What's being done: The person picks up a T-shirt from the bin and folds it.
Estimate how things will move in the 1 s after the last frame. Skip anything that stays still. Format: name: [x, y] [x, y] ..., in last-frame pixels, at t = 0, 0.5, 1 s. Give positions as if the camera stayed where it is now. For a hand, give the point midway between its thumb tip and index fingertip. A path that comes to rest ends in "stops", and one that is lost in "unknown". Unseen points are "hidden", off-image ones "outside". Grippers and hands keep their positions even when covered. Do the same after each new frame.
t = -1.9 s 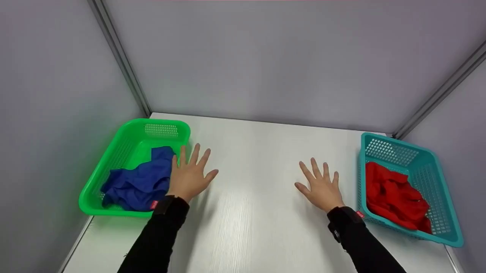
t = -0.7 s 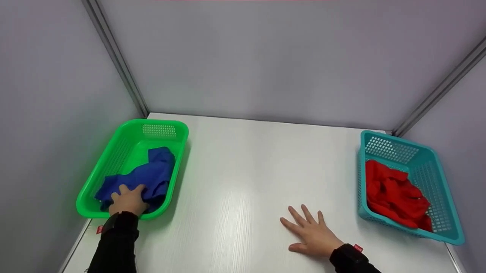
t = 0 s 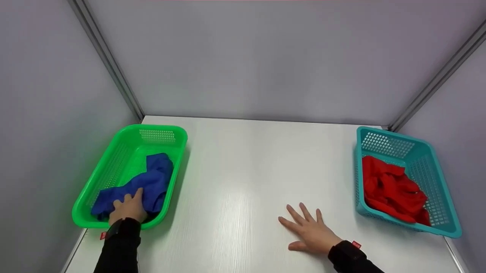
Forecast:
blue T-shirt: [141, 187] [144, 179] [141, 78]
left hand: [141, 199] [125, 178] [118, 81]

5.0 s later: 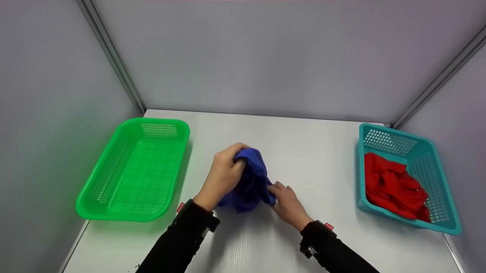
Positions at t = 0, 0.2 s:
left hand: [246, 154] [237, 147]
right hand: [266, 194] [288, 177]

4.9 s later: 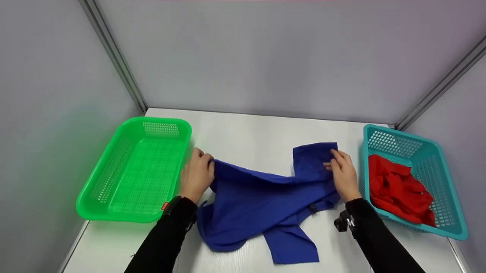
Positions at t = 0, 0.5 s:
right hand: [331, 154] [345, 128]

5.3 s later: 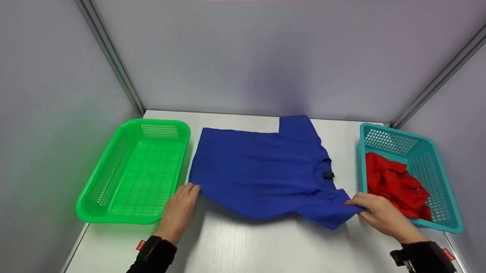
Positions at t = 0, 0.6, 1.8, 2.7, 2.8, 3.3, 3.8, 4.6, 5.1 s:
blue T-shirt: [267, 173] [269, 184] [273, 175] [270, 175] [270, 177] [271, 193] [270, 194] [271, 206] [270, 210]
left hand: [192, 194] [192, 214] [195, 180] [210, 199] [209, 202] [210, 219] [209, 198] stops
right hand: [351, 206] [365, 223] [340, 164] [316, 200] [318, 202] [315, 210] [309, 193] [314, 199] [311, 193]

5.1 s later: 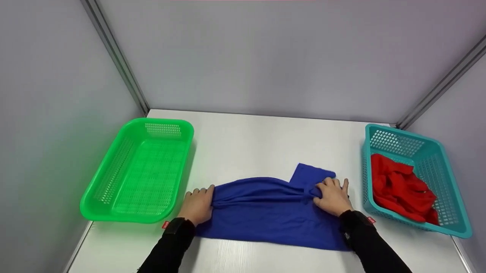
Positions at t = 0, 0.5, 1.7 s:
left hand: [210, 197] [212, 204] [209, 164]
right hand: [315, 194] [322, 183] [334, 148]

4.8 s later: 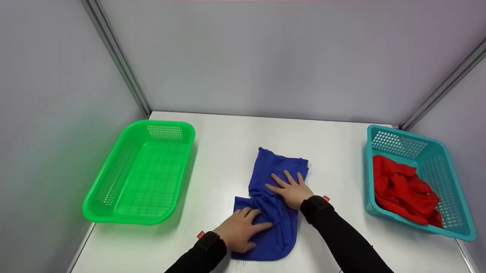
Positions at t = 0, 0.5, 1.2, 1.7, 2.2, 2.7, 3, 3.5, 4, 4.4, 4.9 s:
blue T-shirt: [273, 203] [270, 181] [265, 170] [265, 173] [265, 174] [267, 167] [268, 169] [270, 196] [270, 190] stops
left hand: [263, 236] [267, 213] [260, 205] [246, 225] [244, 218] [243, 209] [244, 211] [256, 238] [252, 190] [248, 184] [243, 221]
right hand: [275, 190] [274, 179] [271, 218] [283, 224] [287, 222] [293, 212] [301, 215] [304, 235] [292, 191] [293, 187] [298, 223]

